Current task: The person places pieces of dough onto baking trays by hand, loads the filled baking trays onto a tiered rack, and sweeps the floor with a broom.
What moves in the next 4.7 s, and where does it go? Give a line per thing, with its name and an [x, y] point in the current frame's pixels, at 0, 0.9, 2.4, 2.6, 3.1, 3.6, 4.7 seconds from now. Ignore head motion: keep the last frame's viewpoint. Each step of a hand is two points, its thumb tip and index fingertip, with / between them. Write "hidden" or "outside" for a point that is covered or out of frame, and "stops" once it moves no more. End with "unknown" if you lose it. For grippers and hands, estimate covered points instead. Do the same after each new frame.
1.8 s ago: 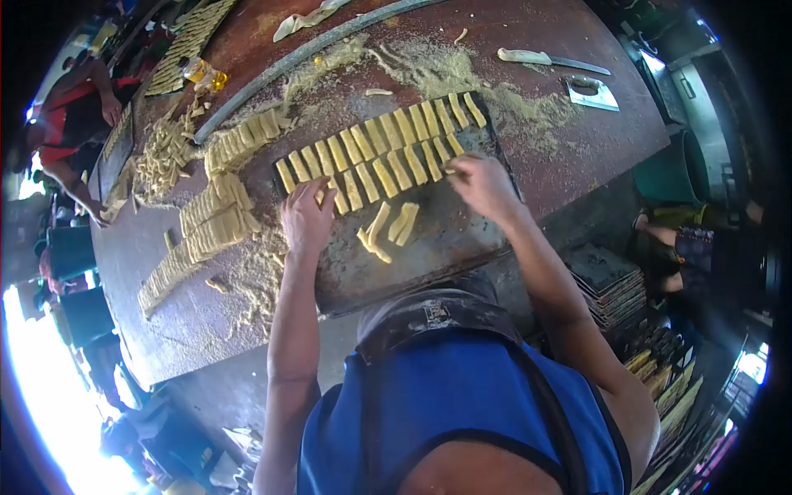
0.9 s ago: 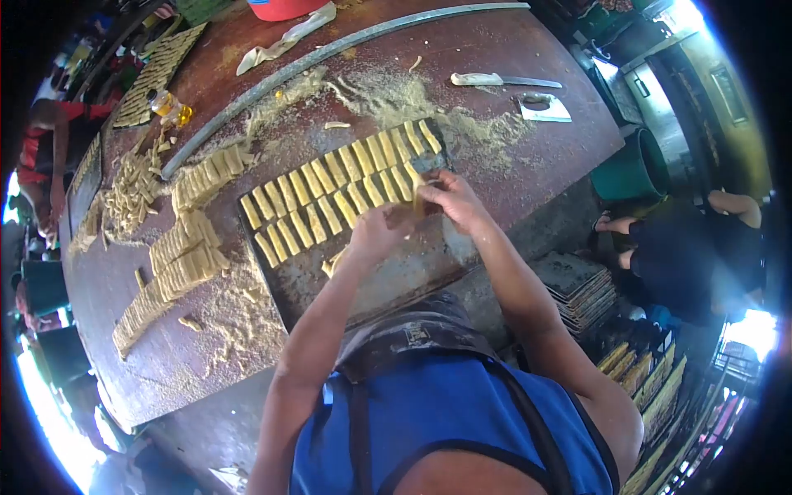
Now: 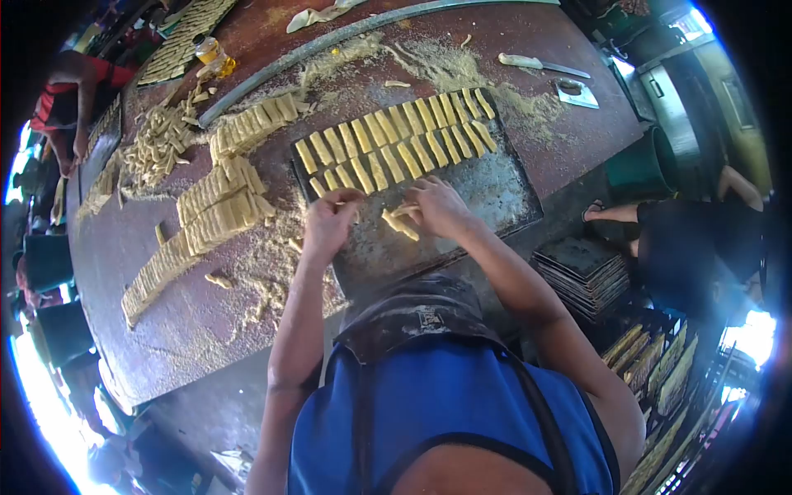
long block of sliced dough: [225, 220] [225, 220] [225, 220] [225, 220] [225, 220] [221, 224] [221, 243]
bunch of loose dough strips: [400, 223] [421, 173] [351, 219] [322, 194] [243, 221] hidden hidden
left hand: [356, 204]/[359, 198] [410, 158]/[416, 159] [323, 232]/[316, 214] [292, 284]/[285, 272] [220, 279]/[215, 277] [185, 255]/[166, 227] [207, 277]/[190, 240]
right hand: [409, 212]/[412, 198] [500, 131]/[502, 128] [361, 178]/[348, 189] [320, 160]/[307, 176] [246, 211]/[251, 208] [238, 215]/[256, 202] [246, 248]/[226, 214]

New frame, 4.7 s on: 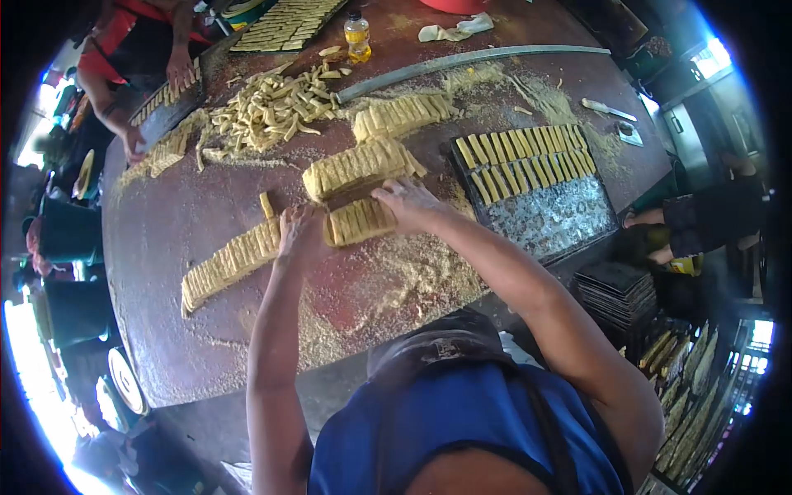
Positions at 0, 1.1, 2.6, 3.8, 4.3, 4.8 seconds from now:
long block of sliced dough: [359, 222] [395, 260] [370, 266] stops
left hand: [344, 253]/[322, 211] [485, 233]/[475, 216] [456, 234]/[442, 219] [441, 252]/[420, 210] [440, 260]/[417, 221] [440, 255]/[409, 219]
right hand: [396, 228]/[374, 191] [498, 216]/[498, 208] [500, 212]/[501, 201] [450, 235]/[452, 236] [451, 210]/[448, 205] [442, 232]/[442, 225]

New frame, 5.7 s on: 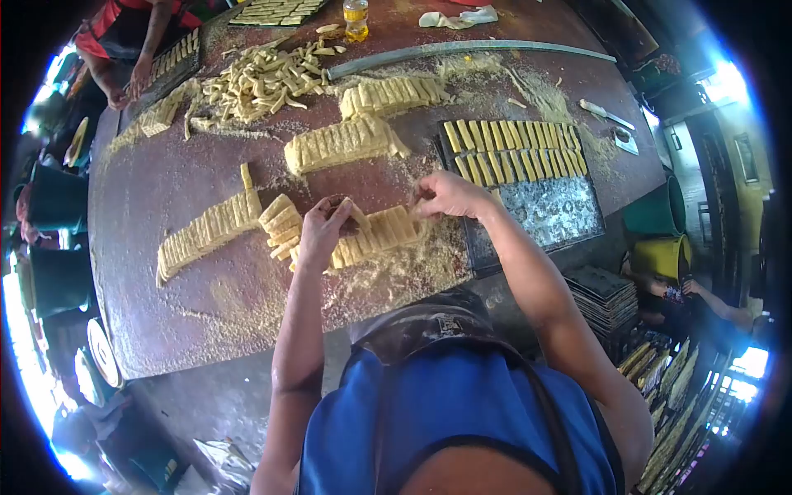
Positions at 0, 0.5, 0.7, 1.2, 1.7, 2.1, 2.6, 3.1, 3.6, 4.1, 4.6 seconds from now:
dough strip: [356, 214] [452, 210] [502, 201] [507, 199] stops
small bunch of dough strips: hidden hidden hidden hidden [393, 217] [409, 220] [520, 195] [534, 192] stops
left hand: [344, 202]/[347, 202] [456, 205]/[452, 205] [494, 214]/[483, 198] [499, 222]/[494, 193] [396, 255]/[382, 209] [393, 248]/[378, 206] [504, 209]/[494, 183] [529, 218]/[524, 192] [531, 208]/[524, 184] [387, 257]/[365, 212] [387, 248]/[364, 213]
right hand: [414, 212]/[413, 208] [458, 228]/[456, 211] [510, 202]/[511, 198] [512, 194]/[512, 194] [400, 219]/[406, 212] [405, 217]/[404, 211] [519, 198]/[522, 188] [536, 191]/[539, 186] [541, 184]/[541, 180] [387, 221]/[401, 207] [376, 224]/[387, 222]

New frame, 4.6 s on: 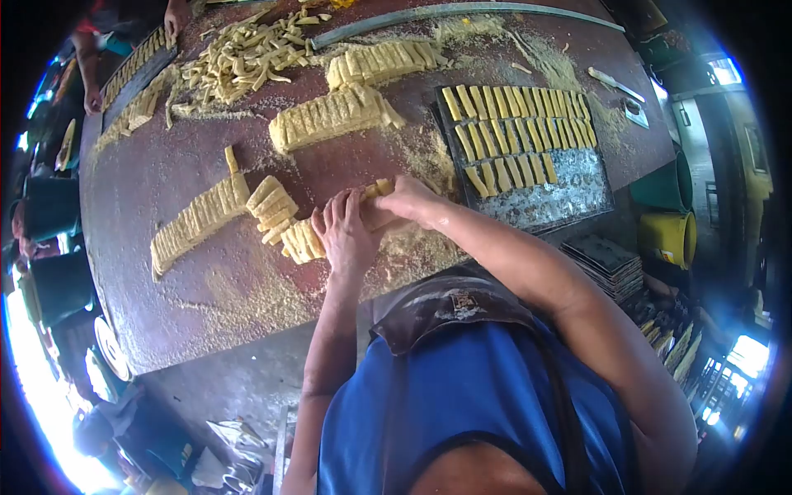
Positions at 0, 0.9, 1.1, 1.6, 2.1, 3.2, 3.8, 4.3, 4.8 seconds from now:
bunch of dough strips: [377, 198] [558, 162] [556, 161] [570, 160] [571, 156] [589, 160] [581, 163] stops
dough strip: hidden hidden hidden hidden hidden hidden hidden [379, 188] [483, 220]
left hand: [383, 227]/[356, 192] [496, 183]/[489, 170] [560, 166]/[552, 150] [563, 178]/[564, 161] [575, 177]/[575, 165] [593, 181]/[593, 160] [523, 157]/[512, 143] [373, 203]/[352, 186] [351, 195]/[340, 182]
right hand: [369, 203]/[382, 199] [558, 157]/[549, 143] [558, 165]/[561, 146] [573, 164]/[577, 148] [578, 161]/[580, 149] [602, 160]/[602, 155] [599, 149]/[599, 146] [387, 193]/[395, 182] [482, 220]/[488, 216]

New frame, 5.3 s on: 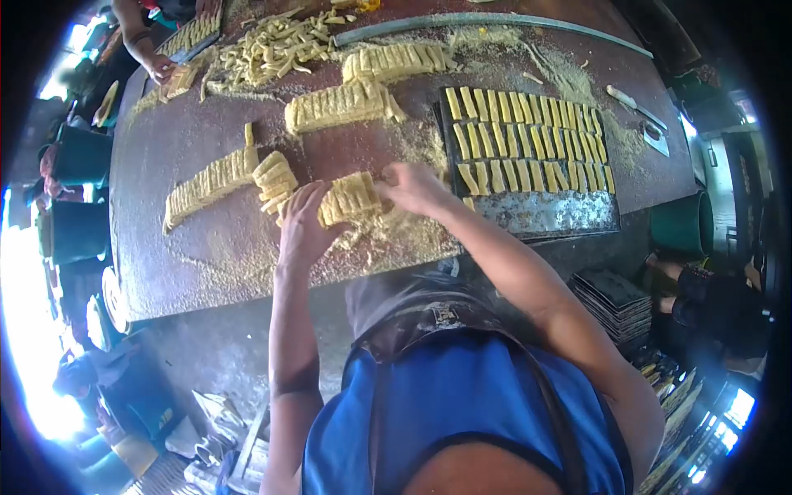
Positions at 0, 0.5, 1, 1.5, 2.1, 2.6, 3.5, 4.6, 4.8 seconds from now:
small bunch of dough strips: [366, 192] [357, 183] [367, 187] [489, 207] [509, 211] [514, 214] [506, 212] stops
small bunch of dough strips: hidden hidden hidden hidden hidden hidden [373, 192] [405, 172] [523, 188]
left hand: [345, 225]/[327, 183] [350, 213]/[333, 172] [349, 214]/[335, 181] [412, 227]/[408, 211] [487, 238]/[487, 210] [509, 234]/[506, 206] [349, 214]/[328, 180] [367, 217]/[338, 167] [399, 205]/[379, 178]
right hand: [373, 192]/[391, 175] [352, 194]/[380, 173] [363, 183]/[372, 170] [486, 213]/[492, 195] [508, 207]/[519, 200] [525, 206]/[535, 200] [392, 193]/[400, 189] [392, 167]/[394, 162] [514, 188]/[512, 181]

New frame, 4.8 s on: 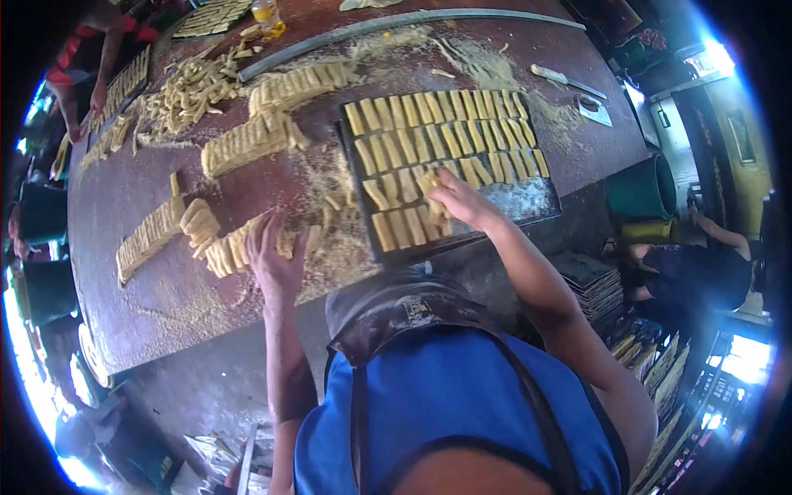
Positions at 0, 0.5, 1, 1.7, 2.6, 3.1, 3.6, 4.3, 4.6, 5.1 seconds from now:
small bunch of dough strips: [433, 193] [468, 205] [484, 205] [498, 206] [485, 205] stops
small bunch of dough strips: hidden hidden hidden hidden [263, 229] [249, 226] [355, 176] [528, 197] [536, 196] [523, 169]
left hand: [304, 236]/[278, 214] [451, 225]/[443, 199] [466, 232]/[465, 202] [490, 227]/[486, 202] [253, 256]/[233, 218] [256, 253]/[233, 226] [287, 245]/[245, 216] [531, 219]/[523, 196] [535, 219]/[531, 195] [413, 195]/[399, 184]
right hand: [423, 195]/[425, 187] [461, 208]/[472, 199] [483, 201]/[485, 190] [504, 203]/[509, 186] [287, 227]/[293, 222] [248, 229]/[255, 233] [349, 173]/[347, 171] [528, 193]/[529, 186] [537, 195]/[542, 194] [505, 166]/[507, 159]

